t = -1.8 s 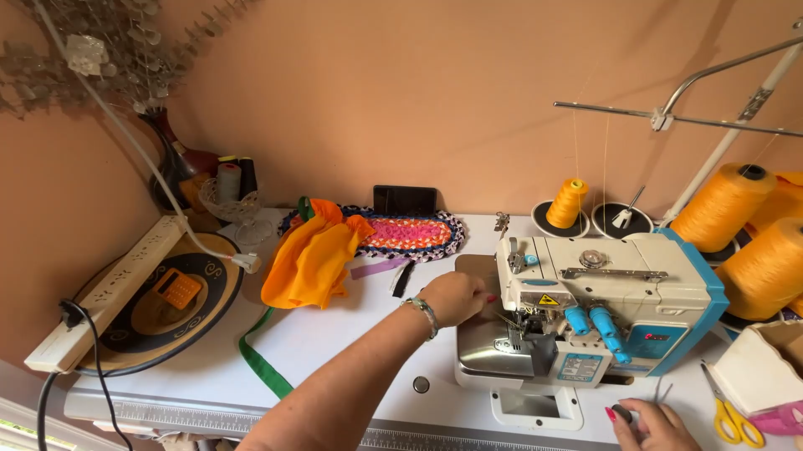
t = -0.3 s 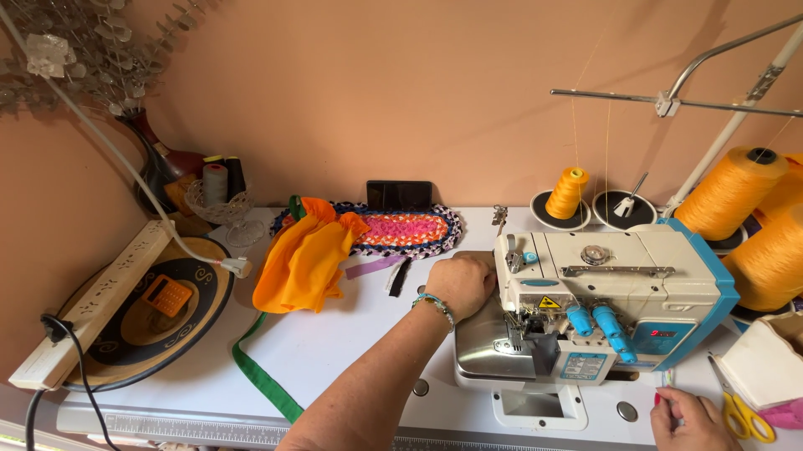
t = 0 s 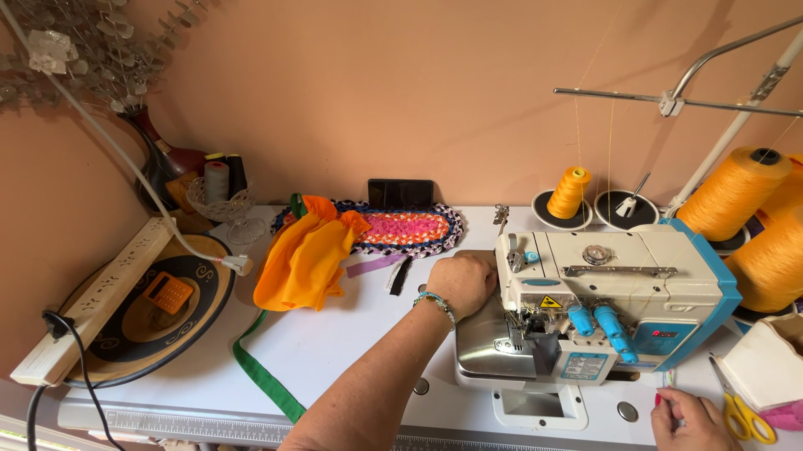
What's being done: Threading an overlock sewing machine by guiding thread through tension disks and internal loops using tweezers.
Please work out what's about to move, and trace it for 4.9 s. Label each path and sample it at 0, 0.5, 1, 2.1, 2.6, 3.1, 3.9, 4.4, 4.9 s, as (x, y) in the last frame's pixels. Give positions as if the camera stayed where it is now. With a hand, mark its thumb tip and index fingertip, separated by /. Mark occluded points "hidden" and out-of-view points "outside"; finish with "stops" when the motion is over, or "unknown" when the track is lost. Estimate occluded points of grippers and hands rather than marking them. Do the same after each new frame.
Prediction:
left hand: (492, 273)/(476, 285) (492, 277)/(480, 288) (491, 273)/(486, 278) (490, 270)/(485, 277) (488, 269)/(484, 276) (485, 269)/(485, 274) (477, 266)/(480, 269) stops

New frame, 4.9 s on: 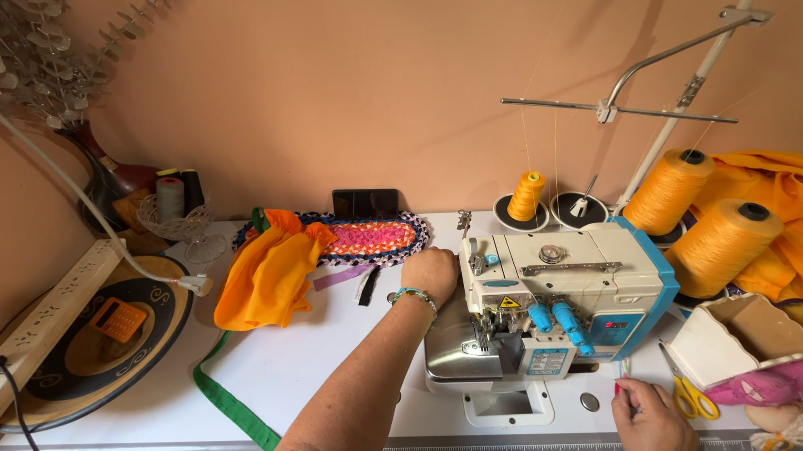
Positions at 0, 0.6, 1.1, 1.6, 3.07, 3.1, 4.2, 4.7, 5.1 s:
left hand: (441, 265)/(443, 272) (449, 257)/(445, 265) (449, 256)/(444, 265) (446, 257)/(445, 262) (439, 257)/(442, 259) (439, 257)/(442, 260) (446, 251)/(446, 253) (442, 252)/(444, 256) (442, 248)/(439, 256)
right hand: (623, 393)/(622, 380) (623, 394)/(621, 380) (624, 393)/(623, 380) (625, 394)/(623, 381) (625, 396)/(622, 379) (625, 397)/(622, 380) (625, 393)/(625, 377) (641, 310)/(637, 295) (597, 239)/(589, 225)

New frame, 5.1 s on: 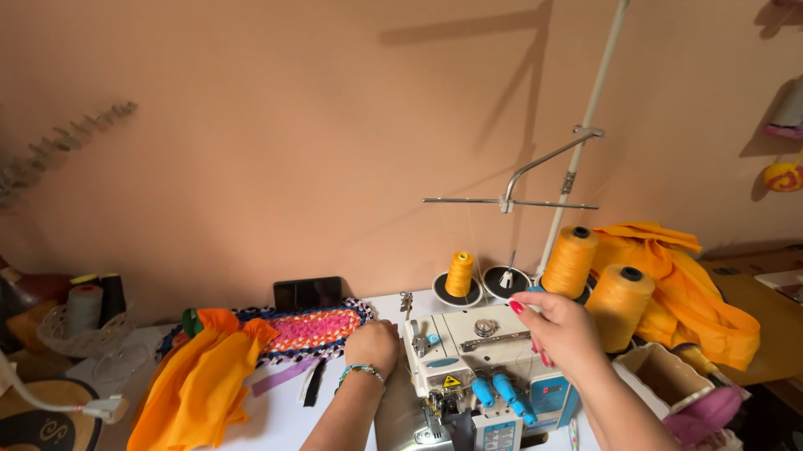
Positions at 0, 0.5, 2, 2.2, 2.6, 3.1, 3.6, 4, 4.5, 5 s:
left hand: (389, 332)/(386, 341) (393, 326)/(387, 338) (392, 326)/(384, 337) (393, 326)/(385, 337) (393, 327)/(385, 338) (393, 328)/(384, 340) (389, 330)/(384, 340) (364, 329)/(356, 317) outside/(462, 446) outside
right hand: (519, 309)/(511, 297) (505, 320)/(499, 309) (498, 351)/(495, 341) (498, 356)/(496, 343) (521, 338)/(514, 323) (530, 297)/(520, 297) (591, 338)/(594, 318) outside (477, 447)/outside (486, 441)/outside

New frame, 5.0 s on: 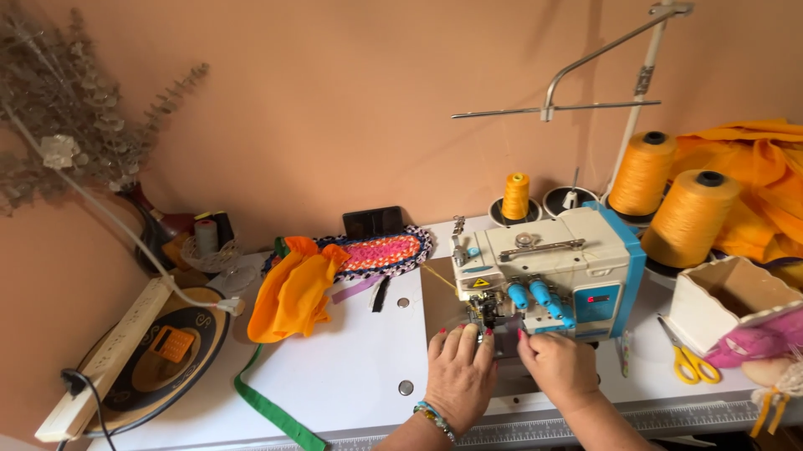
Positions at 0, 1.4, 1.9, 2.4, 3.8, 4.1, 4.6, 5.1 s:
white hinged looper cover: (527, 336) (545, 384) stops
left hand: (496, 364)/(492, 335) (397, 386)/(382, 354) (388, 384)/(381, 358) stops
right hand: (524, 334)/(541, 364) (614, 385)/(629, 417) unknown

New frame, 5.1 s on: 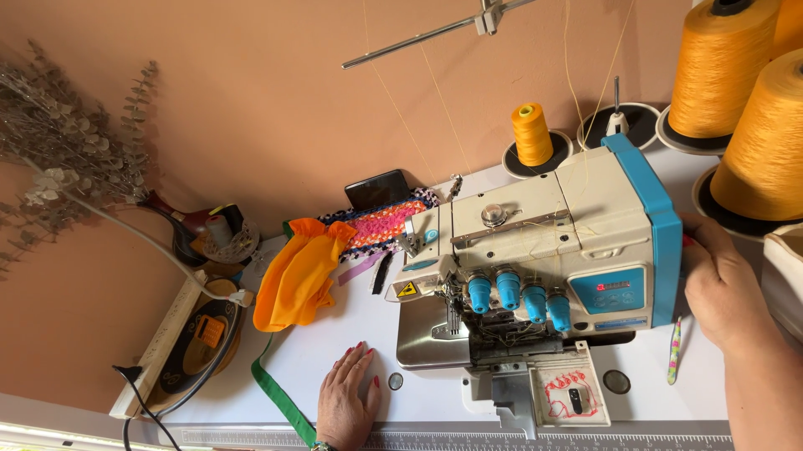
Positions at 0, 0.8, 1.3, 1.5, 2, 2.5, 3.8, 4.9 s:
right hand: (689, 249)/(662, 222) (684, 232)/(666, 219) (685, 244)/(658, 229) (683, 238)/(664, 220) (685, 232)/(666, 221) (680, 224)/(661, 232) unknown

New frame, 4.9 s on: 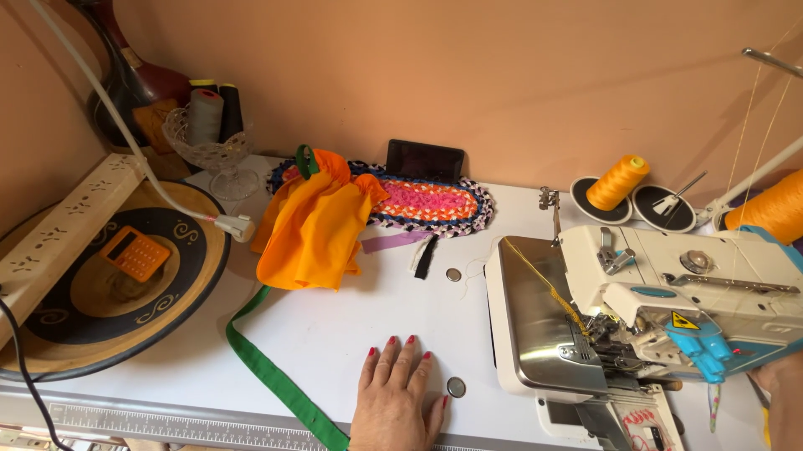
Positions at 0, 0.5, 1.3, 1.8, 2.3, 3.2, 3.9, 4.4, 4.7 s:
yellow thread chain: (547, 286) (547, 286) (547, 286) (547, 286) (547, 286) (547, 286) (547, 286) (565, 303) (560, 299)
left hand: (445, 398)/(428, 357) (445, 400)/(428, 358) (444, 402)/(429, 361) (445, 402)/(430, 362) (445, 403)/(430, 365) (446, 402)/(433, 362) (493, 323)/(484, 286) (538, 276)/(539, 276) (549, 259)/(546, 260)

